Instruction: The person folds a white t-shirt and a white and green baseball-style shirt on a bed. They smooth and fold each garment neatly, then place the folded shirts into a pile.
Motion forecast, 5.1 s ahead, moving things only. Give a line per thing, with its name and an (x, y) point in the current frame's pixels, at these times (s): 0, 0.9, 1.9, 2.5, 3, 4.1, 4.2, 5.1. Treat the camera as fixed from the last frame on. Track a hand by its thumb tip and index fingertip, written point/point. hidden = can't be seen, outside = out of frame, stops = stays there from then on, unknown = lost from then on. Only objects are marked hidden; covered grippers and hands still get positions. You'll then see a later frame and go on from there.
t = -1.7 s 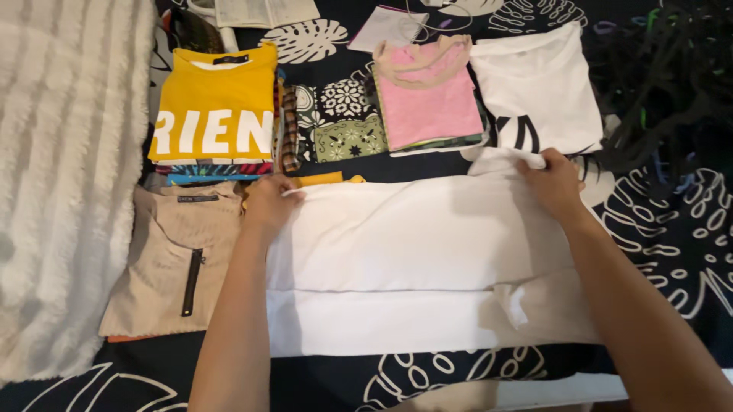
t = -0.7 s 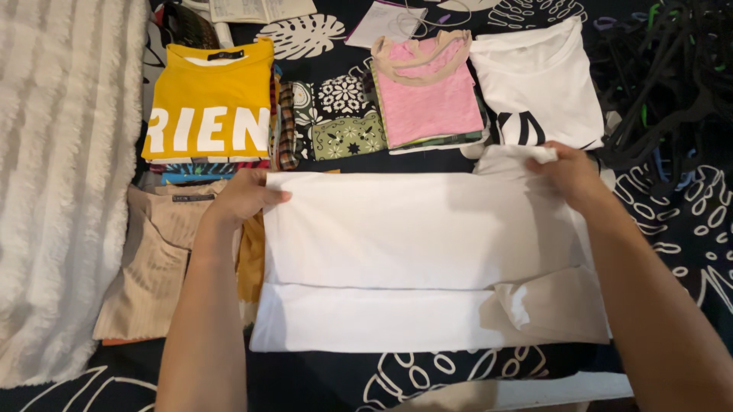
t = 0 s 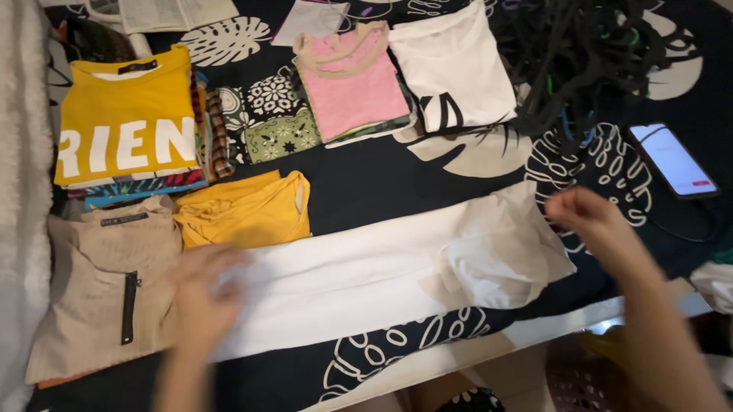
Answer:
plain white t-shirt: (395, 272) (378, 272) (382, 271) (385, 268) (380, 274) (382, 275) (382, 276) (397, 275)
left hand: (231, 287)/(245, 264) (489, 290)/(482, 272) (475, 317)/(476, 293) (468, 311)/(468, 299) (484, 330)/(487, 267) (449, 233)/(426, 204) (447, 236)/(425, 207) (234, 317)/(196, 321)
right hand: (554, 212)/(549, 211) (517, 253)/(522, 246) (564, 293)/(556, 275) (563, 292)/(558, 281) (540, 274)/(544, 259) (469, 232)/(466, 206) (448, 242)/(448, 210) (416, 283)/(416, 236)

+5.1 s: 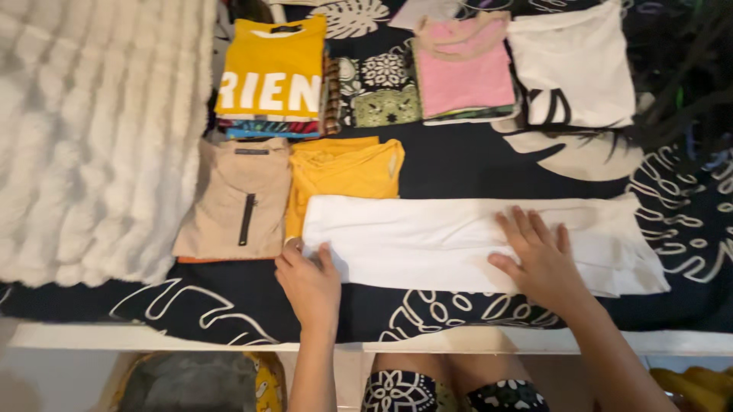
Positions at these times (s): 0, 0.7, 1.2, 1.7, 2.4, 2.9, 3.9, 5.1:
plain white t-shirt: (475, 244) (472, 250) (503, 250) (498, 252) (504, 247) (497, 242) (588, 226) (599, 227)
left hand: (325, 244)/(296, 239) (322, 241)/(318, 228) (389, 248)/(358, 211) (377, 283)/(355, 226) (359, 289)/(384, 251) (375, 288)/(351, 245) (587, 284)/(567, 206) (586, 288)/(572, 216)
right hand: (490, 258)/(500, 215) (375, 230)/(373, 215) (402, 236)/(392, 224) (385, 234)/(371, 231) (371, 204)/(378, 199) (369, 225)/(385, 189) (648, 227)/(616, 229) (637, 213)/(628, 186)

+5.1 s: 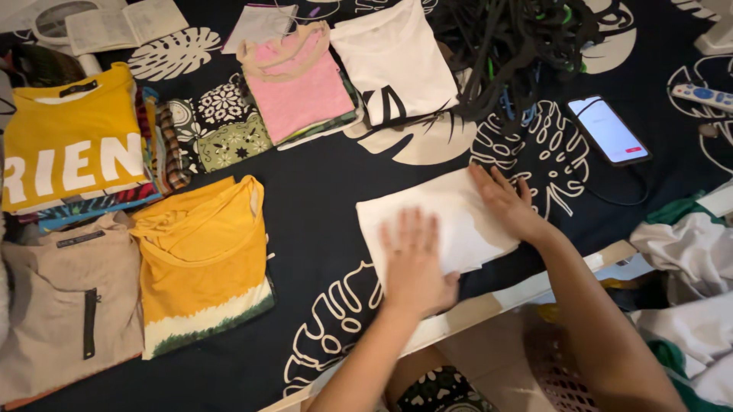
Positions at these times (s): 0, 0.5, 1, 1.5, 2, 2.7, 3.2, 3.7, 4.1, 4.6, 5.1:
plain white t-shirt: (444, 227) (430, 230) (404, 235) (369, 233) (284, 93) (292, 82) (283, 69) (297, 82) stops
white and green baseball-style shirt: (687, 298) (687, 298) (687, 298) (687, 298) (687, 298) (687, 298) (687, 298) (687, 298) (711, 322) (686, 292) (538, 156)
left hand: (459, 279)/(428, 215) (503, 232)/(488, 199) (340, 173)/(372, 171) (323, 198)/(351, 195) (261, 192)/(306, 175) (268, 193)/(309, 174) (282, 188)/(316, 177) (518, 242)/(516, 228) outside outside (451, 156)/(441, 118)
right hand: (483, 193)/(473, 169) (532, 191)/(513, 164) (456, 165)/(427, 181) (407, 193)/(391, 187) (319, 74)/(308, 39) (306, 56)/(317, 22) (286, 122)/(288, 79) (598, 280)/(614, 255) outside outside (560, 277)/(629, 243)

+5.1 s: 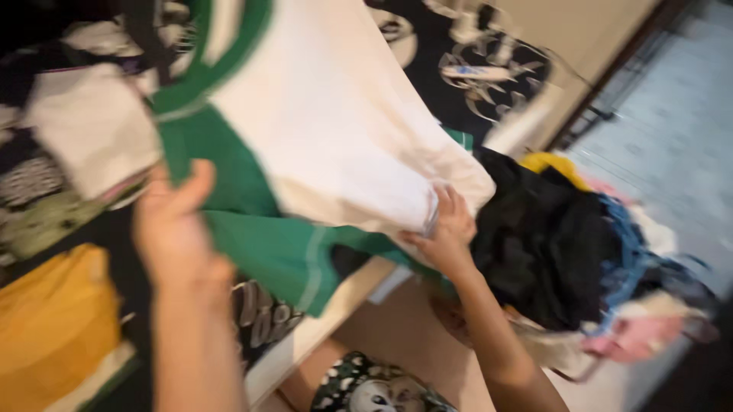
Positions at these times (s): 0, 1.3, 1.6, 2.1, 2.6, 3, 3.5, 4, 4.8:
white and green baseball-style shirt: (326, 143) (200, 268) (205, 268) (201, 268) (183, 272) (184, 272) (182, 276) outside (69, 292)
black clothes hanger: hidden (186, 195) (145, 157) (154, 118) (76, 132) (224, 153) hidden hidden hidden
left hand: (209, 162)/(195, 133) (122, 280)/(133, 288) (199, 258)/(160, 241) (176, 269)/(166, 258) (209, 270)/(202, 251) (186, 275)/(181, 252) (141, 285)/(135, 266) outside (216, 396)/(196, 389)
right hand: (403, 236)/(438, 190) (287, 171)/(289, 176) (220, 178)/(219, 170) (257, 115)/(248, 126) (219, 135)/(215, 135) (287, 128)/(277, 135) (266, 170)/(265, 172) (217, 124)/(195, 80) (246, 338)/(238, 319)

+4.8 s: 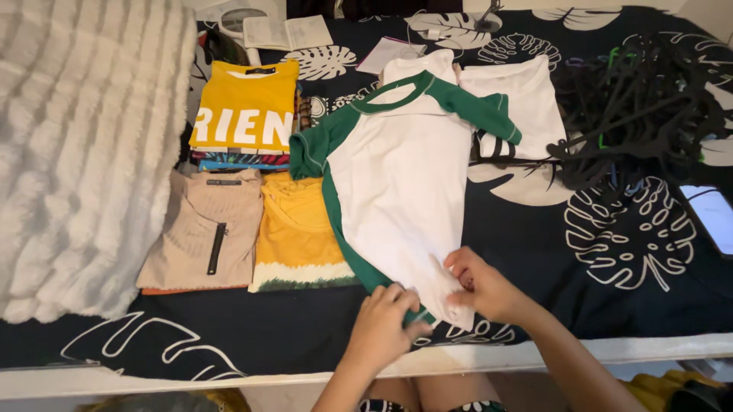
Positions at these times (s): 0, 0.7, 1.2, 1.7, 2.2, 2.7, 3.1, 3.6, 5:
white and green baseball-style shirt: (401, 189) (412, 191) (410, 179) (414, 168) (414, 192) (410, 190) (411, 187) (405, 228) (426, 249)
left hand: (421, 321)/(414, 306) (447, 295)/(428, 273) (422, 251)/(420, 241) (396, 252)/(398, 225) (341, 255)/(320, 238) (412, 282)/(396, 292) (351, 267)/(345, 272) (375, 281)/(364, 262) (338, 216)/(366, 210)
right hand: (446, 296)/(449, 278) (497, 225)/(496, 218) (445, 237)/(441, 223) (491, 207)/(485, 205) (419, 318)/(419, 291) (420, 285)/(418, 288) (501, 193)/(488, 195) (470, 203)/(472, 173) (464, 199)/(480, 168)

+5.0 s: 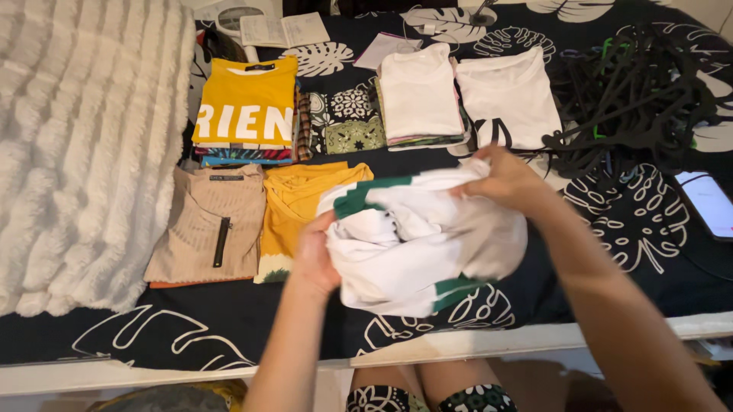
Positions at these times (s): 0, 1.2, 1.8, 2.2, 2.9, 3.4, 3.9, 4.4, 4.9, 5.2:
white and green baseball-style shirt: (424, 240) (412, 186) (389, 218) (399, 220) (388, 221) (411, 231) (433, 236) (427, 149) (370, 255) (377, 257)
left hand: (338, 209)/(365, 203) (310, 191)/(307, 181) (452, 249)/(450, 230) (393, 190)/(400, 190) (455, 232)/(456, 224) (414, 203)/(415, 198) (371, 196)/(336, 177) (256, 67)/(276, 64) (219, 223)/(224, 222) (356, 183)/(348, 172)
right hand: (460, 191)/(475, 160) (551, 92)/(551, 103) (467, 260)/(458, 256) (447, 222)/(445, 208) (440, 254)/(437, 244) (477, 228)/(455, 226) (605, 214)/(612, 214) (635, 71)/(632, 64) (525, 300)/(508, 282) (452, 236)/(446, 235)

